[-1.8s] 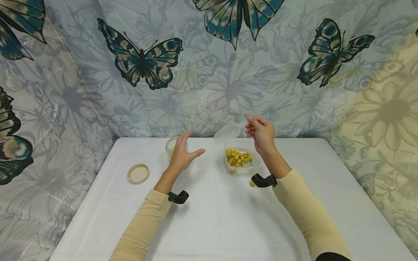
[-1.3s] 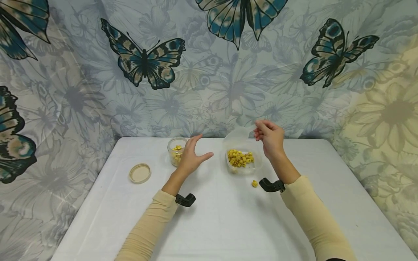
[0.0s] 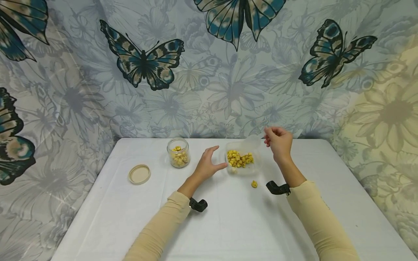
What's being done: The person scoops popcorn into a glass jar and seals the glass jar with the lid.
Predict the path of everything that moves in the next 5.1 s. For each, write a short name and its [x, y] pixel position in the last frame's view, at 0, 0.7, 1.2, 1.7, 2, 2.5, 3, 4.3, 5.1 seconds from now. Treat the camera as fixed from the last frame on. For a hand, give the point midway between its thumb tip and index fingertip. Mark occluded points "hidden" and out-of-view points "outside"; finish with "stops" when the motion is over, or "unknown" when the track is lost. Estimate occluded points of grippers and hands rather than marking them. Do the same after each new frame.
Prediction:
translucent plastic scoop: [251, 143] [254, 146] [254, 148] [255, 150] [251, 152] [245, 154] stops
left hand: [229, 155] [233, 158] [236, 159] [237, 158] unknown
right hand: [272, 129] [271, 131] [266, 135] [267, 136] [270, 140] [263, 143] [266, 150] stops

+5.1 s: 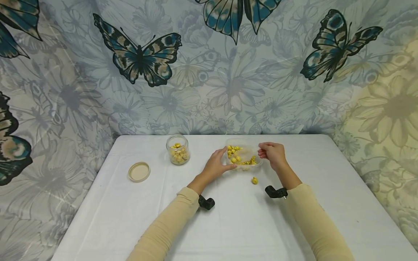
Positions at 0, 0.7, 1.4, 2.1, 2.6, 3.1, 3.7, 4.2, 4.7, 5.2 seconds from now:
right hand: [266, 144] [271, 133] [270, 142] [269, 148] [269, 153] [271, 152] [273, 151] stops

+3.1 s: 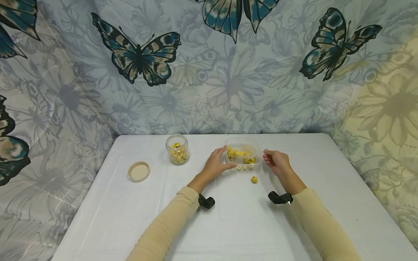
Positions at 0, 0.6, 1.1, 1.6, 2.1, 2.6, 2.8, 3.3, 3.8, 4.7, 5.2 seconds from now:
translucent plastic scoop: [246, 152] [248, 151] [247, 151] [248, 149] [247, 150] [247, 150] [247, 149] [246, 146] [242, 141] [236, 133] [229, 130]
scoopful of yellow popcorn: [240, 154] [241, 152] [241, 151] [241, 149] [244, 151] [245, 151] [246, 150] [245, 147] [241, 143] [235, 134] [228, 130]
right hand: [270, 151] [273, 150] [273, 150] [272, 150] [273, 149] [274, 147] [274, 145] [274, 142] [270, 138] [264, 128] [257, 124]

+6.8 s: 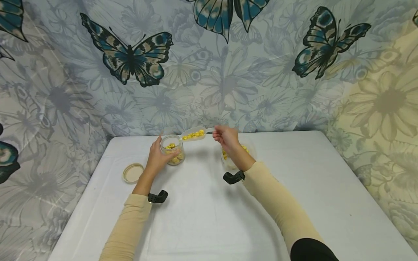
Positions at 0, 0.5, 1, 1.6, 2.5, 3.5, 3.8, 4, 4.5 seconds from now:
translucent plastic scoop: [195, 133] [191, 132] [188, 130] [189, 130] [189, 131] [191, 131] [195, 130] [197, 130] [211, 130]
scoopful of yellow popcorn: [194, 135] [190, 134] [171, 146] stops
right hand: [220, 126] [213, 121] [208, 118] [210, 118] [210, 120] [213, 120] [217, 119] [221, 119] [236, 120]

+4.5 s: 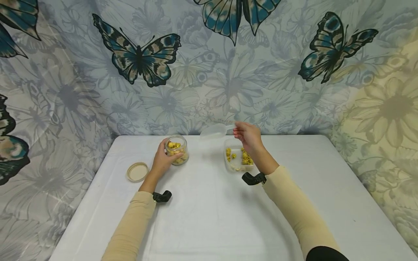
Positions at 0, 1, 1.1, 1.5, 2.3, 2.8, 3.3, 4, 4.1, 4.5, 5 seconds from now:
translucent plastic scoop: [216, 131] [240, 142] [242, 144] [244, 150] [244, 156] stops
right hand: [241, 122] [266, 135] [267, 137] [270, 143] [269, 150] [271, 150] [280, 146] [255, 136] [251, 135] [233, 136] [211, 139]

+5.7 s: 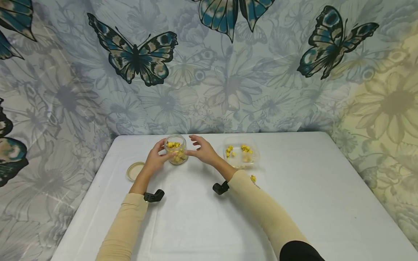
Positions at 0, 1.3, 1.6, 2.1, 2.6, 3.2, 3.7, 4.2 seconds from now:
left hand: [176, 145] [173, 145] [172, 146] [156, 153] [148, 161] [144, 168] [141, 172] [141, 172]
right hand: [192, 143] [181, 143] stops

